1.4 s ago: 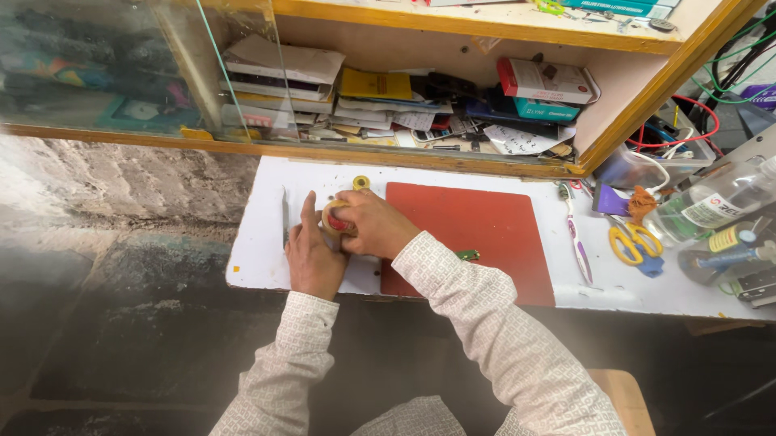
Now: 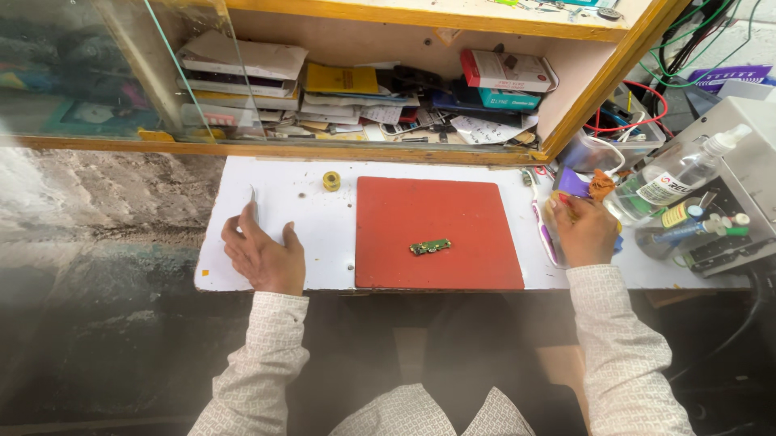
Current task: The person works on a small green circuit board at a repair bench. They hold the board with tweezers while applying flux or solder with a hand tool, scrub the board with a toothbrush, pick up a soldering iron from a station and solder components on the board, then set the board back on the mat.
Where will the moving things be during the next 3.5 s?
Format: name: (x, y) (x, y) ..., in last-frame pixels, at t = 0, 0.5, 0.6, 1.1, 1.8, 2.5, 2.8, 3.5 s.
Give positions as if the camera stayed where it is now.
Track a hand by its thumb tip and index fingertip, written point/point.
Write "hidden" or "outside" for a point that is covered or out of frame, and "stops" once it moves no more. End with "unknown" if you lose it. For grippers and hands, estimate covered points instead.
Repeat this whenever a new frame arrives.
small yellow tape roll: (331, 180) (331, 180) (330, 182) (536, 206) (575, 236) stops
metal tweezers: (253, 206) (253, 210) (253, 209) (251, 211) (478, 247) (536, 200) (544, 202) (526, 205)
left hand: (291, 232)/(248, 206) (258, 230)/(244, 232) (254, 230)/(245, 235) (248, 233)/(243, 240) (468, 275)/(470, 267) (431, 254)/(419, 227) (415, 252)/(407, 244) (437, 248)/(428, 235)
right hand: (551, 203)/(566, 196) (367, 186)/(365, 166) (330, 189)/(320, 168) (519, 205)/(532, 196) (487, 258)/(479, 249) (520, 214)/(535, 211) (469, 244)/(474, 226) (519, 215)/(523, 218)

